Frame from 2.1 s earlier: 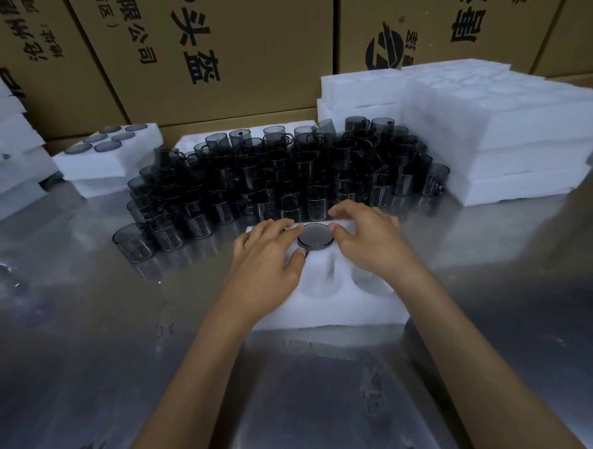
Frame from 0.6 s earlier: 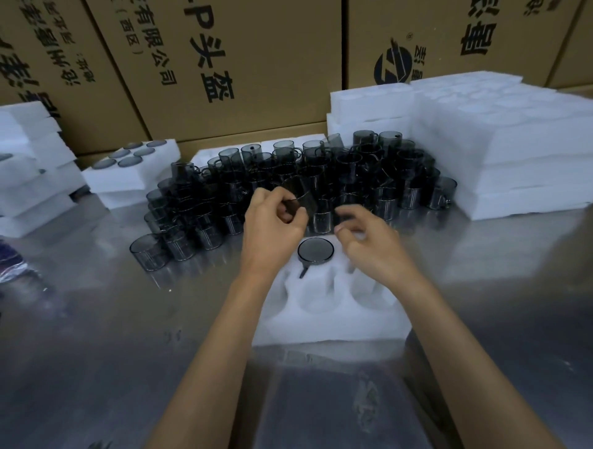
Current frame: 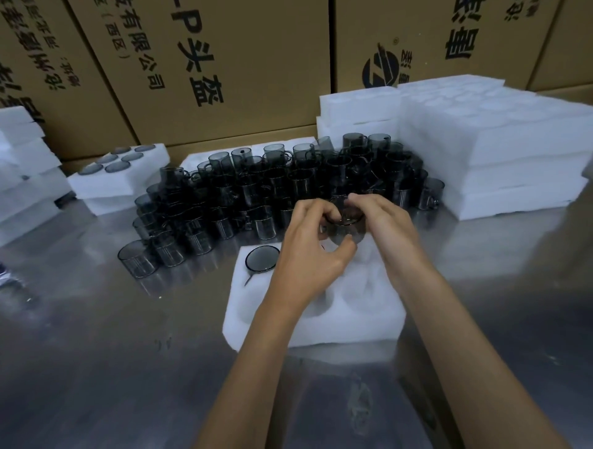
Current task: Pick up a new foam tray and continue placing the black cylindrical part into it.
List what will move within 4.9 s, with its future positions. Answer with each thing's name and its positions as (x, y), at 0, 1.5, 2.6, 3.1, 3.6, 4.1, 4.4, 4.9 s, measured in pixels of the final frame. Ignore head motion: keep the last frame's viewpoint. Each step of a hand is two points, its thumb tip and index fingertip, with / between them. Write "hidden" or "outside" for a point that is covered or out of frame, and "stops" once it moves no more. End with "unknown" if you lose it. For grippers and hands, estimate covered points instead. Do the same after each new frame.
white foam tray: (315, 294) (315, 294) (315, 294) (315, 294) (315, 294) (315, 294) (315, 294) (305, 285)
smoky black cup: (345, 224) (328, 224) (349, 248) (352, 251) (350, 251) (343, 247) stops
smoky black cup: hidden hidden (375, 205) (375, 205) (375, 205) (375, 205) (388, 217) (400, 228)
left hand: (354, 238)/(342, 220) (343, 244)/(329, 195) (337, 253)/(352, 210) (348, 252)/(350, 223) (345, 253)/(348, 227) (343, 251)/(351, 232) (344, 252)/(351, 234) (341, 270)/(356, 246)
right hand: (349, 197)/(342, 206) (337, 217)/(361, 239) (347, 245)/(354, 238) (360, 236)/(360, 231) (359, 224)/(356, 231) (374, 226)/(380, 196) (382, 227)/(394, 217) (391, 217)/(400, 216)

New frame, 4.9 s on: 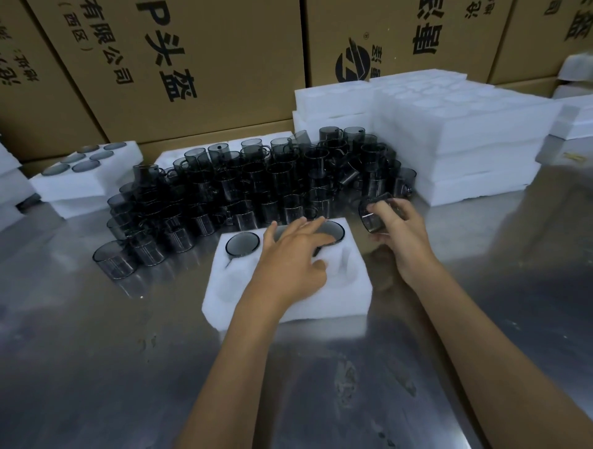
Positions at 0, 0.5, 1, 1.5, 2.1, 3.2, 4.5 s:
smoky black cup: (376, 214) (352, 218) (339, 242) (334, 258) (332, 263) (326, 258) (326, 258)
smoky black cup: hidden hidden (319, 201) (319, 201) (319, 201) (319, 201) (284, 242)
left hand: (323, 258)/(336, 234) (356, 237)/(345, 181) (329, 259)/(333, 225) (331, 252)/(329, 245) (327, 259)/(306, 219) (322, 239)/(309, 230) (270, 220)/(278, 226)
right hand: (368, 205)/(377, 204) (349, 189)/(339, 198) (342, 209)/(327, 210) (329, 231)/(330, 240) (332, 243)/(333, 218) (335, 208)/(326, 190) (271, 244)/(297, 236)

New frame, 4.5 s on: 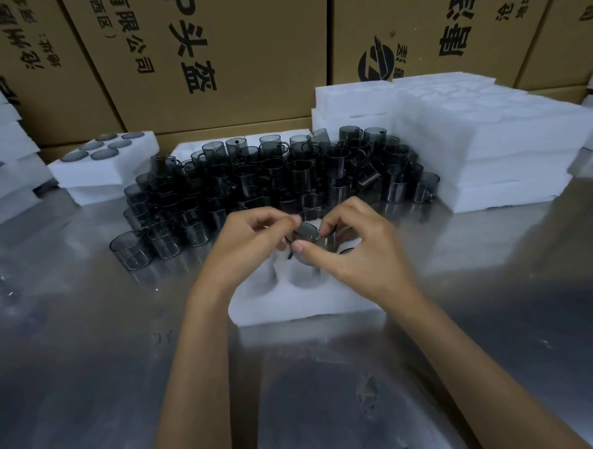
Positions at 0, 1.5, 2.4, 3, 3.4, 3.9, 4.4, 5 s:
smoky black cup: (310, 243) (308, 266) (321, 266) stops
smoky black cup: (310, 204) (310, 204) (310, 204) (310, 203) (308, 210) (275, 261) (275, 265) (277, 272)
left hand: (295, 219)/(302, 226) (299, 241)/(284, 236) (311, 246)/(273, 207) (278, 211)/(275, 211) (263, 196)/(268, 189) (260, 244)/(260, 245) (264, 246)/(267, 252) (267, 252)/(256, 237)
right hand: (297, 244)/(323, 237) (319, 266)/(316, 220) (330, 257)/(332, 210) (298, 213)/(316, 216) (310, 225)/(318, 212) (274, 280)/(263, 227) (261, 284)/(273, 245) (266, 290)/(285, 243)

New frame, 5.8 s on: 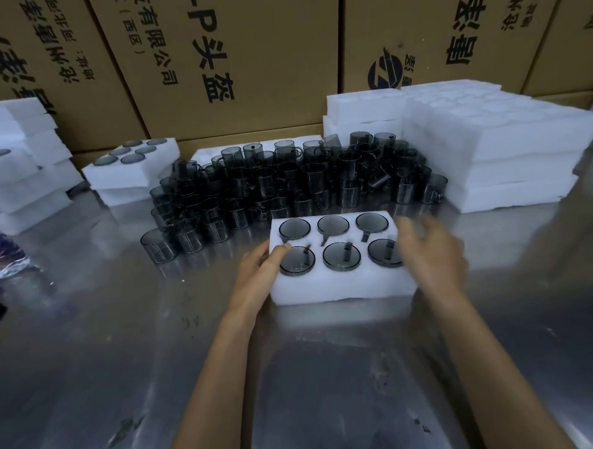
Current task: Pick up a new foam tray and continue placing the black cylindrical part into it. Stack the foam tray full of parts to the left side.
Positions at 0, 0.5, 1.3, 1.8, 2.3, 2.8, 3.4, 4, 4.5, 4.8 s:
white foam tray: (343, 257) (282, 171) (128, 135) (124, 140) stops
white foam tray: (524, 128) (524, 128) (524, 128) (524, 128) (524, 128) (524, 128) (522, 97) (369, 257) (371, 255) (374, 255)
smoky black cup: (333, 226) (255, 144) hidden hidden hidden hidden hidden hidden hidden hidden
smoky black cup: (372, 222) (294, 115) hidden hidden hidden hidden hidden hidden hidden hidden
smoky black cup: (386, 253) (317, 146) hidden hidden hidden hidden hidden hidden hidden hidden
smoky black cup: (342, 256) (274, 177) hidden hidden hidden hidden hidden hidden hidden hidden
smoky black cup: (296, 260) (232, 209) hidden hidden hidden hidden hidden hidden hidden hidden
left hand: (291, 242)/(295, 236) (232, 205)/(224, 187) (126, 121)/(117, 154) (152, 158)/(117, 153) (257, 174)/(236, 137) (349, 238)/(345, 223) (343, 229)/(352, 224) (306, 227)/(304, 214) stops
right hand: (399, 219)/(401, 226) (382, 181)/(355, 192) (323, 211)/(326, 229) (320, 210)/(323, 229) (320, 212)/(320, 234) (448, 169)/(457, 136) (438, 155)/(450, 123) (372, 182)/(371, 174) (383, 176)/(376, 176) (387, 174)/(386, 175)

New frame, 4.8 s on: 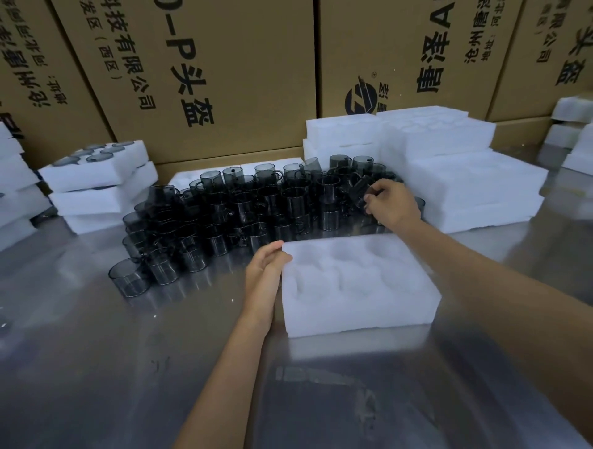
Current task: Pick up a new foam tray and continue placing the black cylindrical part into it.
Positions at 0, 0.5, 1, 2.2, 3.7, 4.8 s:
smoky black cup: (359, 191) (311, 250) (304, 247) (304, 253) (304, 256) (305, 261)
left hand: (289, 256)/(286, 242) (286, 234)/(299, 235) (297, 248)/(290, 235) (296, 249)/(292, 236) (296, 214)/(288, 184) (304, 225)/(308, 219)
right hand: (367, 198)/(366, 199) (319, 260)/(320, 255) (322, 248)/(311, 233) (312, 244)/(307, 235) (310, 248)/(309, 241) (328, 233)/(325, 218)

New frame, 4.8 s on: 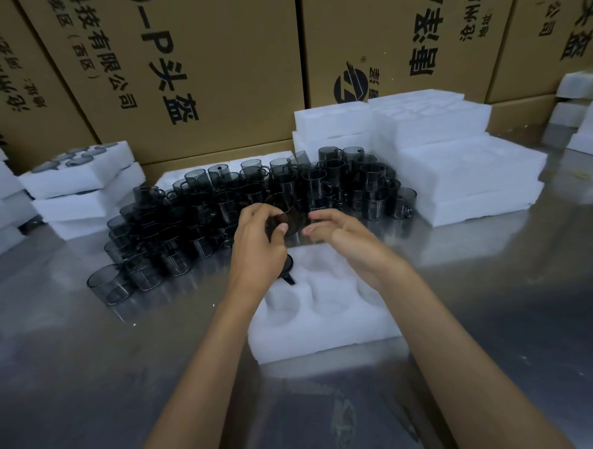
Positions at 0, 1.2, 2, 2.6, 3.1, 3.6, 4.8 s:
smoky black cup: (288, 223) (307, 240) (316, 248) (317, 252) (317, 260) (301, 264) (301, 264)
smoky black cup: hidden hidden (241, 239) (241, 239) (241, 239) (241, 239) (322, 226)
left hand: (282, 226)/(286, 219) (313, 252)/(296, 209) (309, 258)/(303, 220) (311, 256)/(306, 226) (309, 258)/(306, 238) (252, 235)/(246, 209) (308, 239)/(313, 231)
right hand: (307, 232)/(305, 217) (318, 226)/(334, 245) (321, 247)/(324, 231) (327, 240)/(320, 236) (327, 251)/(329, 235) (336, 239)/(334, 247) (344, 216)/(332, 226)

